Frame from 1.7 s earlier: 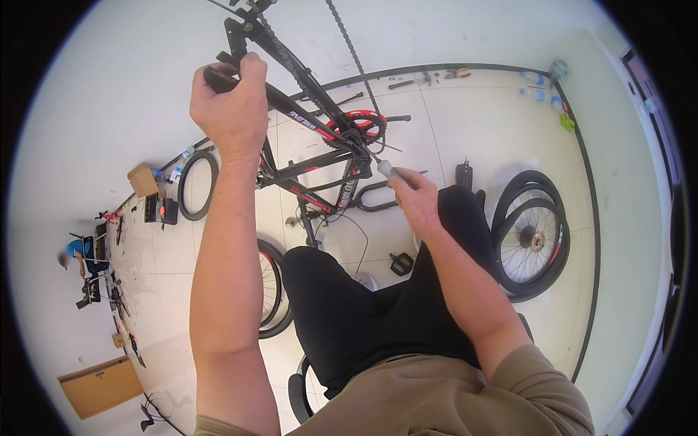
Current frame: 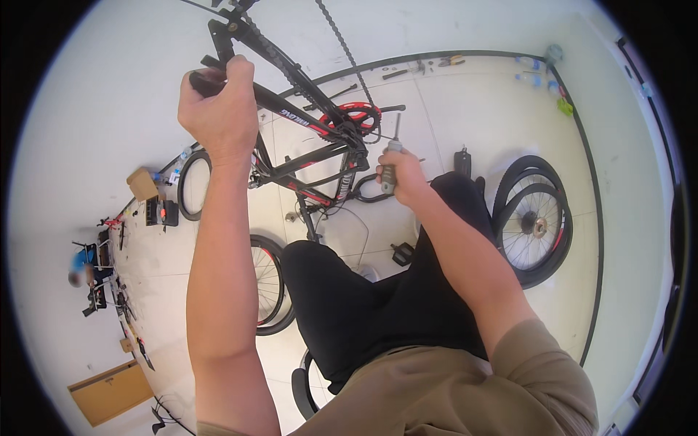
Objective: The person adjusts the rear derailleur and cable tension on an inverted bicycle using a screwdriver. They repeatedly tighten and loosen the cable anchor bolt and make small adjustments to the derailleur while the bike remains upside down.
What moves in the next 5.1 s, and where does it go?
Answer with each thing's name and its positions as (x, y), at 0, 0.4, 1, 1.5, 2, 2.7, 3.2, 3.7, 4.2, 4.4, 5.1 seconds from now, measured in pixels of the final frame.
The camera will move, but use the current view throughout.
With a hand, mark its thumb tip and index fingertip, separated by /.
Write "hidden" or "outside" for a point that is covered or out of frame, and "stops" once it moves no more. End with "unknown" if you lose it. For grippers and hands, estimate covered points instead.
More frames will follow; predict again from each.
grey-handled screwdriver: (392, 158) (374, 144) (378, 143) (372, 180) (364, 187) (385, 177) (380, 164) (412, 135) (399, 145) (398, 139) (400, 136)
black and red bicycle frame: (316, 133) (323, 132) (318, 137) (334, 137) (335, 137) (333, 144) (332, 145) (334, 148) (328, 149) stops
black cable housing: hidden hidden hidden (394, 145) (394, 145) (394, 145) (398, 142) (436, 117) (431, 134) (434, 118) (436, 110)
left hand: (242, 56)/(229, 78) (235, 57)/(223, 79) (239, 57)/(226, 78) (211, 70)/(203, 88) (196, 81)/(191, 102) (195, 109)/(190, 123) (195, 115)/(191, 126) (202, 117)/(198, 129) (216, 111)/(209, 125) (221, 112)/(211, 124) (221, 118)/(211, 129)
right hand: (380, 153)/(379, 149) (368, 151)/(375, 148) (368, 153)/(375, 149) (362, 180)/(368, 170) (359, 166)/(355, 176) (370, 171)/(367, 178) (372, 144)/(372, 146) (386, 127)/(390, 127) (376, 141)/(378, 136) (378, 139)/(375, 134) (376, 134)/(376, 132)

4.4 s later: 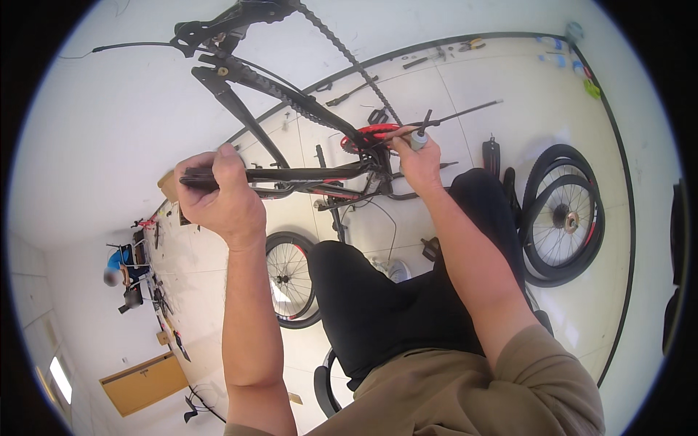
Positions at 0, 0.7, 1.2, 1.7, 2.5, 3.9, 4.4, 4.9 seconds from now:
grey-handled screwdriver: (418, 138) (418, 136) (416, 139) (413, 132) (403, 139) (403, 154) (415, 147) (389, 163)
black and red bicycle frame: (330, 171) (329, 173) (330, 171) (333, 171) (335, 167) (334, 165) (346, 161) (332, 166)
black cable housing: (453, 117) (452, 108) (448, 116) (441, 99) (432, 106) (427, 138) (433, 130) (427, 132)
left hand: (222, 145)/(215, 157) (223, 152)/(217, 162) (221, 147)/(216, 159) (217, 150)/(209, 158) (242, 155)/(245, 165) (240, 144)/(242, 155) (231, 144)/(235, 155) (248, 140)/(245, 151)
right hand: (397, 139)/(393, 134) (394, 136)/(393, 133) (392, 141)/(394, 138) (390, 134)/(393, 132) (384, 143)/(387, 142) (385, 141)/(384, 140) (395, 150)/(395, 147) (383, 169)/(382, 165)

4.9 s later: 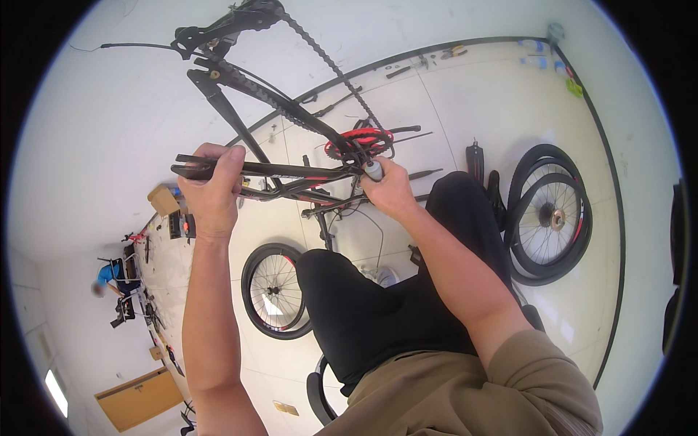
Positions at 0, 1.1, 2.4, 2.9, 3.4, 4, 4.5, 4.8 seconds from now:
grey-handled screwdriver: (373, 170) (376, 160) (375, 156) (374, 157) (370, 155) (385, 158) (390, 158) (376, 163)
left hand: (236, 148)/(233, 159) (229, 168)/(230, 177) (233, 167)/(234, 175) (230, 167)/(232, 176) (232, 164)/(230, 173) (229, 166)/(228, 174) (237, 160)/(232, 171) (237, 156)/(236, 166)
right hand: (367, 176)/(366, 172) (375, 163)/(375, 156) (374, 159)/(371, 150) (369, 161)/(369, 155) (363, 164)/(356, 158) (389, 169)/(383, 156) (379, 163)/(382, 157) (365, 166)/(362, 158)

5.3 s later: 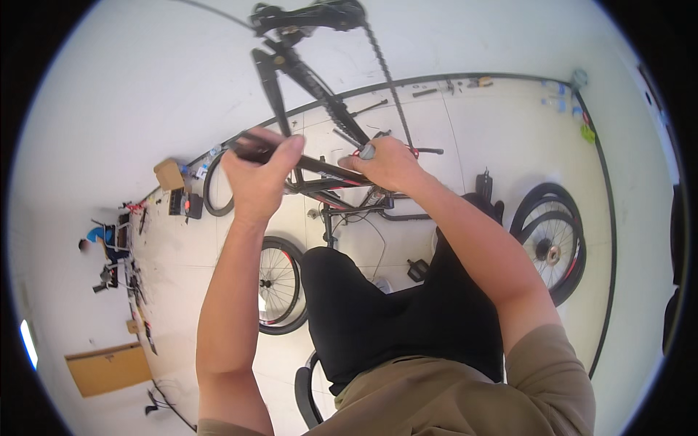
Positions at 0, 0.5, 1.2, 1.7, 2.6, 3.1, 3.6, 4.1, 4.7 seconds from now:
grey-handled screwdriver: (368, 152) (431, 161) (469, 160) (468, 188) (475, 173) (464, 181) (403, 158) (407, 160) (410, 119)
black and red bicycle frame: (338, 172) (331, 183) (332, 181) (345, 177) (347, 175) (338, 176) (329, 175) (321, 179) (331, 171)
black cable housing: hidden (410, 165) (486, 134) (457, 162) (319, 121) (326, 126) (369, 125) (378, 123) (388, 76)
left hand: (299, 140)/(288, 147) (329, 118)/(304, 138) (323, 118)/(301, 132) (314, 124)/(299, 135) (310, 126)/(297, 134) (318, 135)/(300, 145) (332, 138)/(326, 140) (337, 140)/(316, 145) (333, 133)/(324, 132)
right hand: (356, 166)/(372, 166) (403, 158)/(404, 160) (439, 146)/(437, 144) (428, 179)/(424, 170) (440, 162)/(436, 155) (433, 178)/(428, 168) (368, 166)/(366, 139) (369, 159)/(376, 159) (377, 115)/(383, 122)

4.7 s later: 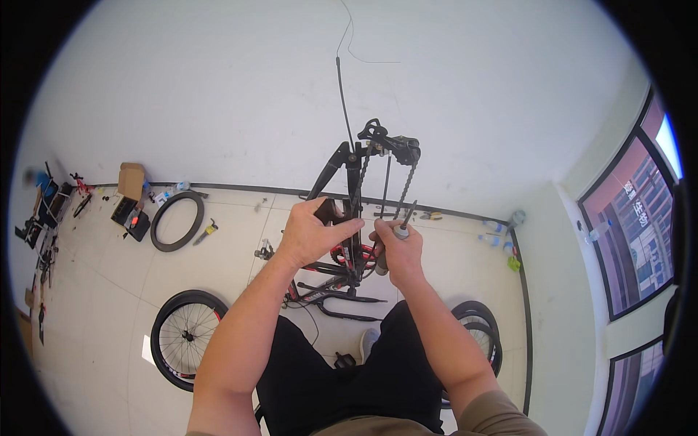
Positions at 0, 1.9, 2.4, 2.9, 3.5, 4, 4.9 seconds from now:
grey-handled screwdriver: (399, 232) (458, 331) (470, 322) (470, 328) (395, 352) (396, 341) (388, 349)
black cable housing: (385, 196) (395, 279) (413, 281) (352, 217) (349, 215) (338, 224) (344, 223)
left hand: (358, 225)/(346, 222) (331, 196)/(325, 195) (347, 195)/(331, 203) (344, 194)/(331, 202) (343, 205)/(328, 203) (319, 200)/(307, 202) (322, 191)/(308, 199)
right hand: (378, 223)/(379, 229) (426, 316)/(432, 305) (443, 305)/(446, 292) (442, 310)/(445, 298) (397, 347)/(387, 336) (395, 339)/(382, 338) (380, 353)/(375, 350)

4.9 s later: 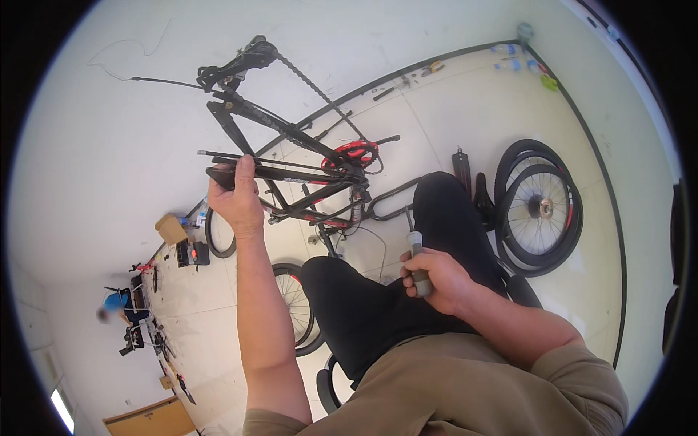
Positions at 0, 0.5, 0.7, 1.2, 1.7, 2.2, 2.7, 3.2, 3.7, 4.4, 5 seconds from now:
grey-handled screwdriver: (418, 255) (418, 259) (418, 260) (426, 256) (435, 250) (435, 248) (431, 246) (430, 242) (434, 249) (440, 240) (439, 233)
black cable housing: (284, 163) (283, 164) (283, 165) (271, 155) (278, 149) (273, 154) (275, 154) stops
left hand: (242, 155)/(239, 170) (238, 157)/(235, 169) (237, 157)/(235, 167) (238, 146)/(233, 155) (252, 136)/(248, 142) (258, 145)/(253, 155) (257, 147)/(252, 156) (258, 142)/(253, 152) (262, 145)/(257, 158) (256, 143)/(253, 154) (250, 141)/(247, 151)
right hand: (409, 264)/(404, 260) (409, 266)/(403, 263) (409, 268)/(404, 265) (419, 265)/(414, 262) (430, 256)/(424, 253) (431, 251)/(424, 248) (427, 250)/(419, 250) (427, 245)/(418, 244) (434, 249)/(423, 249) (441, 239)/(428, 238) (436, 233)/(426, 232)

